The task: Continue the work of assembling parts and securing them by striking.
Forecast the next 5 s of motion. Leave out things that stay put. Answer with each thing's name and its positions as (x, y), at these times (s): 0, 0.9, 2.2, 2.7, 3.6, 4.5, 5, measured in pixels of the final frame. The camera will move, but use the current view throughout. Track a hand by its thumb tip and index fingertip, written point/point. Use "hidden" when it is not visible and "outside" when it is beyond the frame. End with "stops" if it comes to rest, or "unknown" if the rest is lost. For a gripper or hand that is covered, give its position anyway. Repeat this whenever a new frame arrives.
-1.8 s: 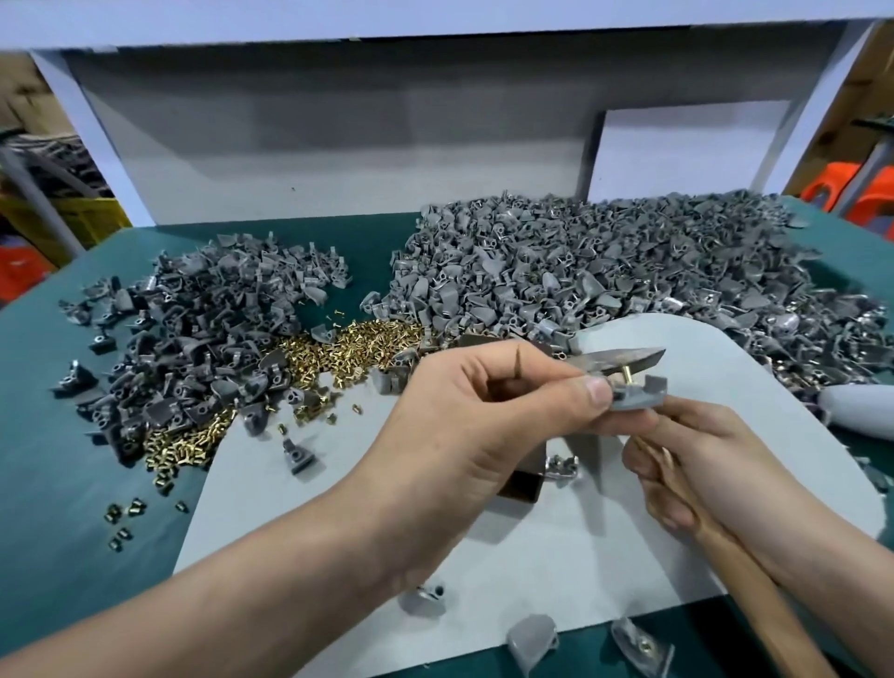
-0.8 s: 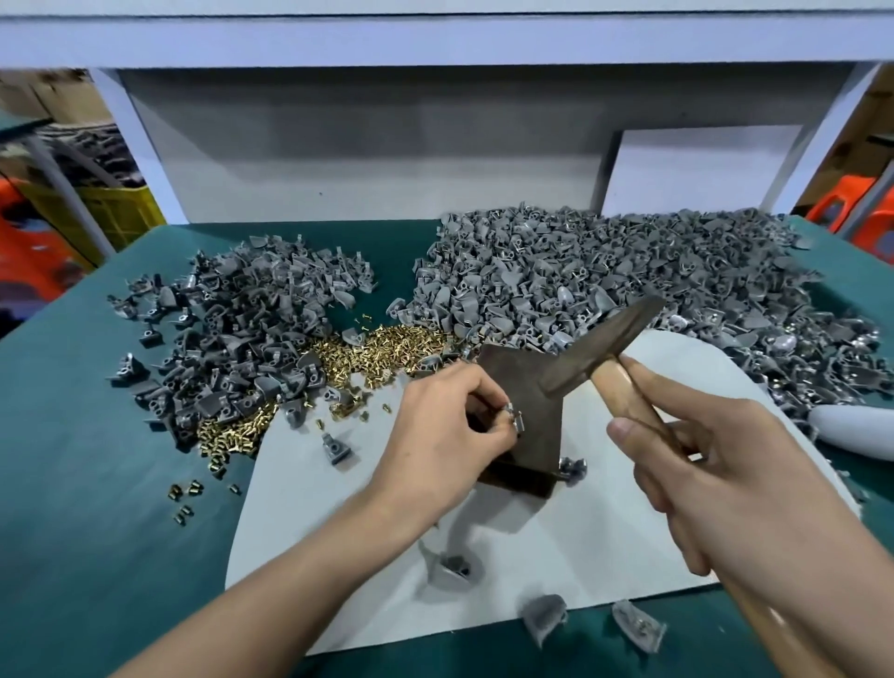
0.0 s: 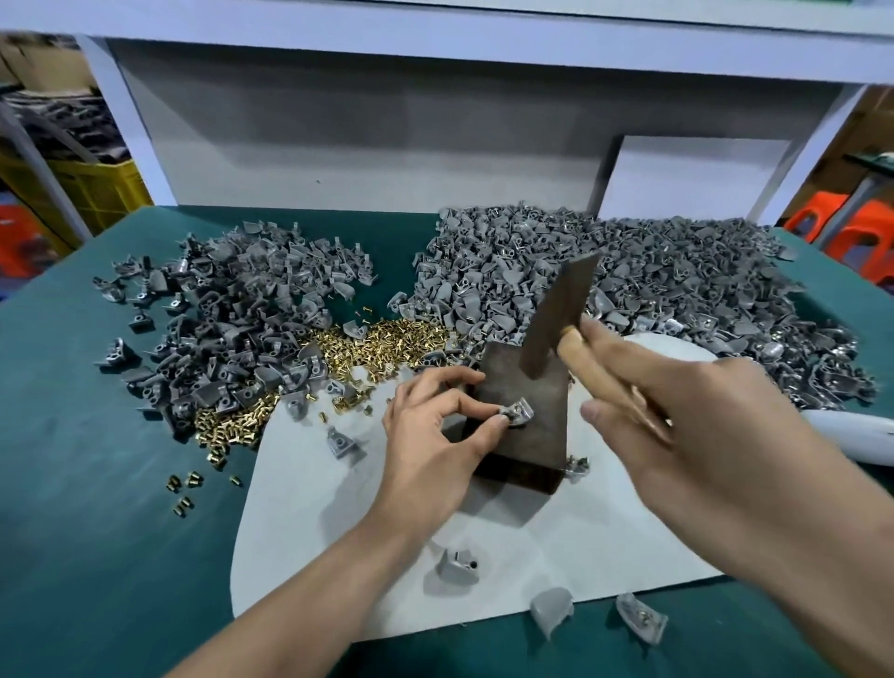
wooden-handled hammer: (603, 383) (587, 388) (767, 495) (728, 458) (630, 400) (604, 417) (627, 390)
grey plastic part: (517, 412) (518, 412) (761, 411) (566, 378) (513, 398) (510, 396) (505, 396)
small brass rivet: (515, 410) (516, 409) (754, 392) hidden hidden hidden hidden
left hand: (509, 413)/(508, 417) (511, 414)/(512, 417) (730, 410)/(764, 421) (565, 377)/(579, 385) (517, 407)/(512, 397) (516, 403)/(512, 391) (505, 402)/(505, 389)
right hand: (578, 408)/(553, 317) (562, 401)/(542, 323) (720, 431)/(688, 431) (682, 423)/(685, 429) (594, 413)/(563, 369) (571, 425)/(548, 359) (595, 400)/(570, 341)

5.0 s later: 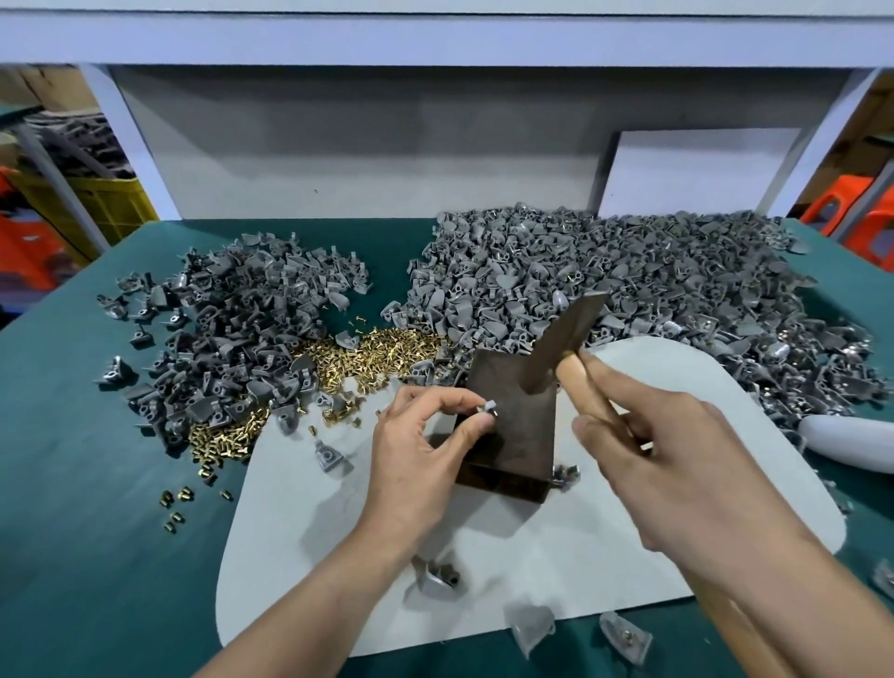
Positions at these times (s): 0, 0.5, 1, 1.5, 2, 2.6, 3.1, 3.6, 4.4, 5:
wooden-handled hammer: (595, 408) (679, 431) (633, 465) stops
grey plastic part: (487, 408) (489, 414) (482, 406) (486, 411) (490, 417) (491, 415) (501, 413) (500, 417) stops
left hand: (489, 414)/(487, 402) (487, 408)/(491, 389) (477, 395)/(481, 375) (479, 408)/(482, 370) (484, 411)/(488, 391) (479, 400)/(486, 388) (505, 427)/(507, 381) (510, 432)/(508, 385) (511, 436)/(513, 387) (514, 435)/(516, 388)
right hand: (575, 414)/(550, 353) (653, 445)/(669, 392) (498, 403)/(490, 395) (468, 401)/(495, 376) (482, 411)/(484, 406) (496, 412)/(495, 416) (506, 407)/(505, 401) (507, 419)/(510, 421) (503, 423)/(505, 426) (501, 424)/(500, 423)

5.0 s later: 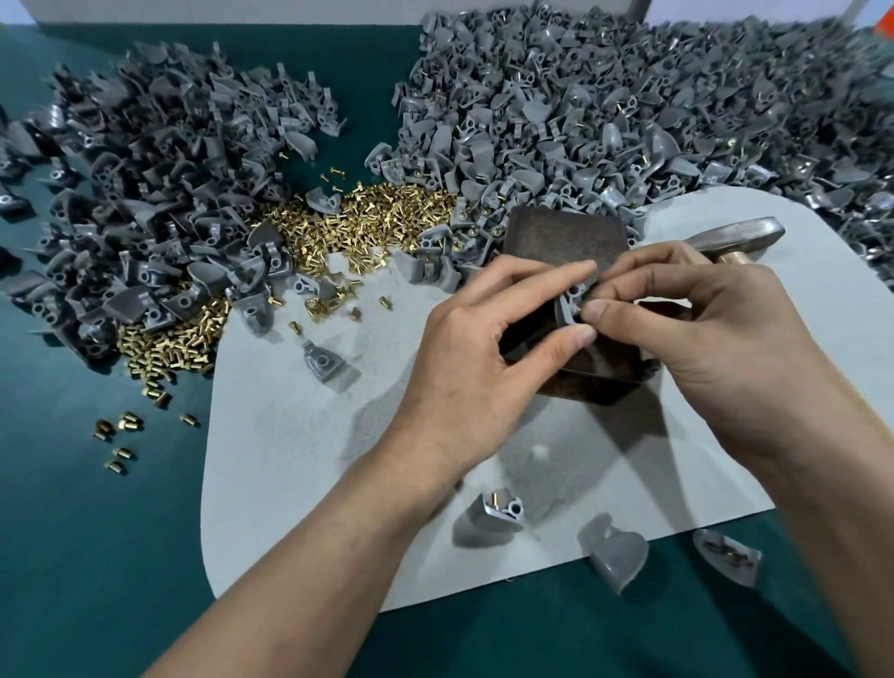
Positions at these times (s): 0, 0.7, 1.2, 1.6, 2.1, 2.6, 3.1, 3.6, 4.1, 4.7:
wooden-handled hammer: (821, 361) (821, 361) (821, 361) (821, 361) (821, 361) (821, 361) (855, 422) outside (836, 331) outside
grey plastic part: (571, 303) (569, 304) (566, 304) (568, 306) (568, 307) (548, 286) (545, 306) (564, 305) (566, 314) (570, 314)
small brass rivet: hidden (580, 314) (579, 312) (581, 313) (582, 313) (562, 286) (553, 303) (565, 301) (564, 310) (568, 310)
left hand: (587, 324)/(588, 257) (587, 324)/(586, 261) (585, 324)/(584, 261) (586, 329)/(587, 264) (591, 334)/(592, 267) (573, 318)/(574, 255) (583, 323)/(568, 254) (540, 311)/(546, 309) (544, 325)/(546, 318) (541, 325)/(542, 331)
right hand: (568, 309)/(576, 308) (569, 317)/(582, 315) (576, 320)/(580, 319) (581, 323)/(586, 325) (582, 324)/(593, 327) (636, 270)/(631, 268) (763, 335)/(790, 355) (763, 285)/(751, 335) (709, 279)/(682, 297) (772, 264)/(701, 279)

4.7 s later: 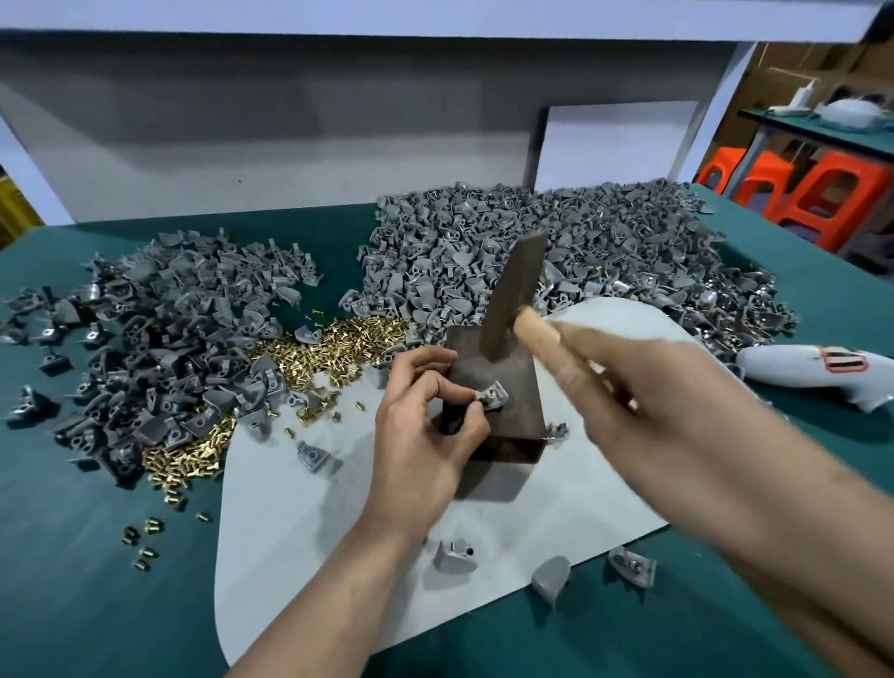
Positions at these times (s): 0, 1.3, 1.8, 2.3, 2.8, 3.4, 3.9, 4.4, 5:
wooden-handled hammer: (566, 363) (637, 414) (639, 403) (578, 368) (582, 346) (670, 403) (674, 404) (680, 405) (630, 405)
grey plastic part: (493, 397) (532, 331) (518, 360) (502, 401) (501, 399) (617, 313) (710, 275) (726, 263) hidden
small brass rivet: (492, 394) (527, 319) (517, 357) (501, 398) (500, 397) (607, 303) (703, 263) (717, 252) hidden
left hand: (476, 408)/(474, 411) (518, 337)/(533, 336) (513, 370)/(511, 368) (489, 405)/(486, 405) (485, 407)/(484, 412) (616, 329)/(595, 335) (682, 302)/(706, 293) (716, 280)/(725, 274) (256, 309)/(266, 302)
right hand: (556, 354)/(543, 364) (613, 380)/(578, 375) (618, 376)/(592, 401) (581, 349)/(543, 326) (591, 354)/(548, 319) (639, 372)/(633, 392) (638, 376)/(630, 391) (640, 375)/(615, 382) (589, 422)/(599, 388)

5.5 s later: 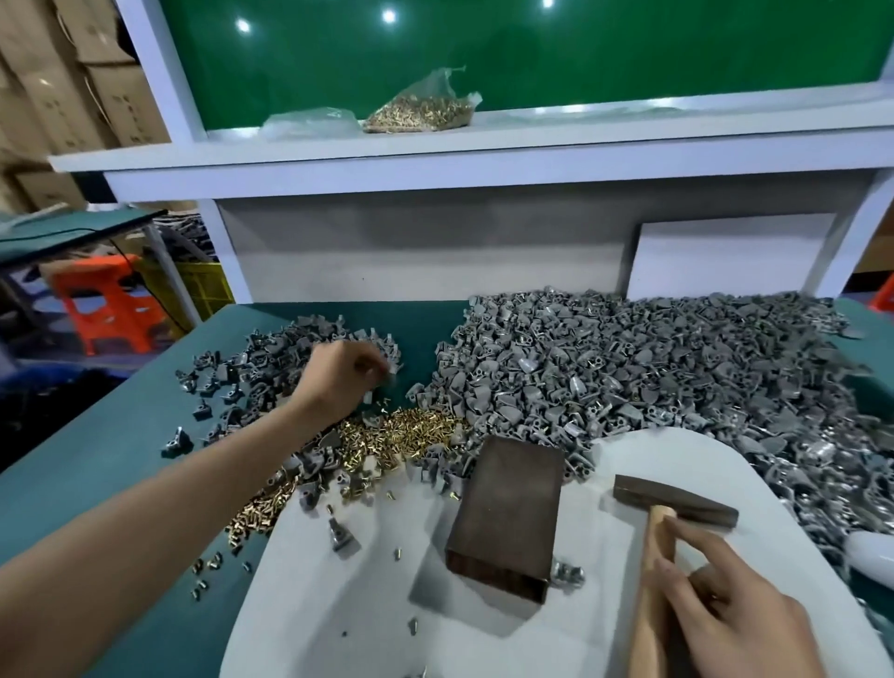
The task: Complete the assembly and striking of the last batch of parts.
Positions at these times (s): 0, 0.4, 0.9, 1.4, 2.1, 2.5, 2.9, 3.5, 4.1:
grey plastic part: (383, 372) (519, 517) (522, 521) (522, 521) (522, 521) (522, 521) (523, 520) (515, 531) (509, 529)
small brass rivet: hidden hidden hidden hidden (533, 476) (543, 500) (535, 518) (523, 535) (520, 529)
left hand: (385, 373)/(393, 371) (520, 502)/(523, 481) (386, 450)/(396, 452) (375, 448)/(407, 439) (526, 478)/(489, 402) (538, 543)/(503, 510) (517, 522)/(517, 506) (513, 516)/(517, 499) (512, 512)/(502, 517)
right hand: (639, 562)/(642, 529) (650, 556)/(646, 525) (652, 556)/(646, 527) (667, 543)/(656, 519) (527, 489)/(525, 466) (548, 498)/(545, 510) (540, 515)/(533, 516) (528, 529)/(526, 540) (517, 518)/(522, 531)

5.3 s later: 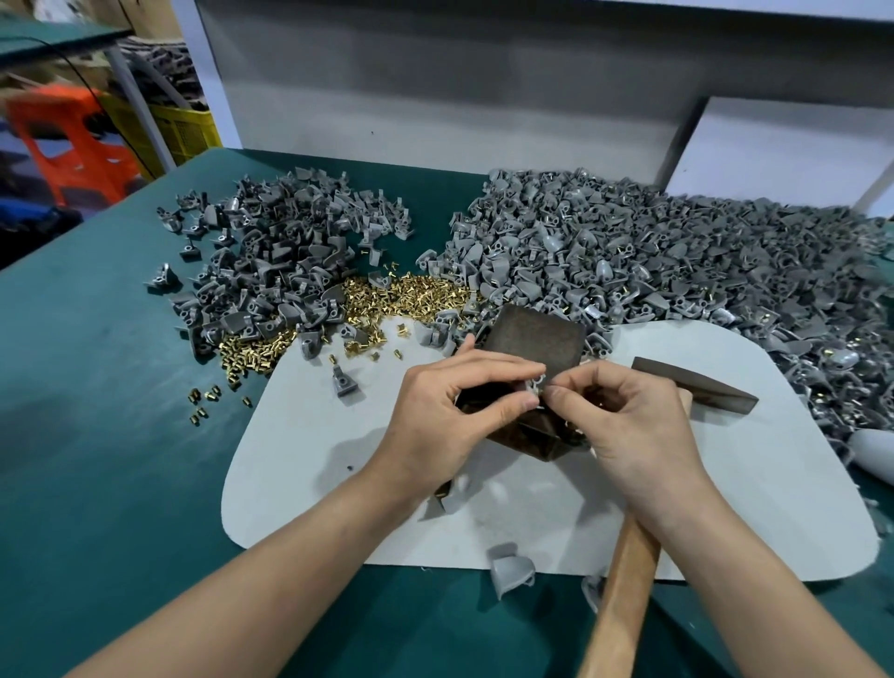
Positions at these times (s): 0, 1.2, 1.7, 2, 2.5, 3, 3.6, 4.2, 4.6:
wooden-handled hammer: (638, 538) (638, 538) (638, 538) (638, 538) (638, 538) (638, 538) (661, 501) (645, 410) (607, 415)
left hand: (536, 399)/(543, 365) (536, 398)/(543, 367) (539, 399)/(546, 365) (537, 401)/(546, 365) (537, 399)/(546, 363) (541, 407)/(548, 365) (527, 401)/(532, 391) (514, 390)/(515, 390) (512, 390)/(512, 392)
right hand: (538, 389)/(540, 393) (542, 394)/(544, 398) (542, 393)/(544, 397) (540, 395)/(540, 395) (543, 398)/(545, 388) (546, 392)/(549, 386) (630, 451)/(673, 460) (604, 379)/(568, 347) (578, 401)/(551, 363)

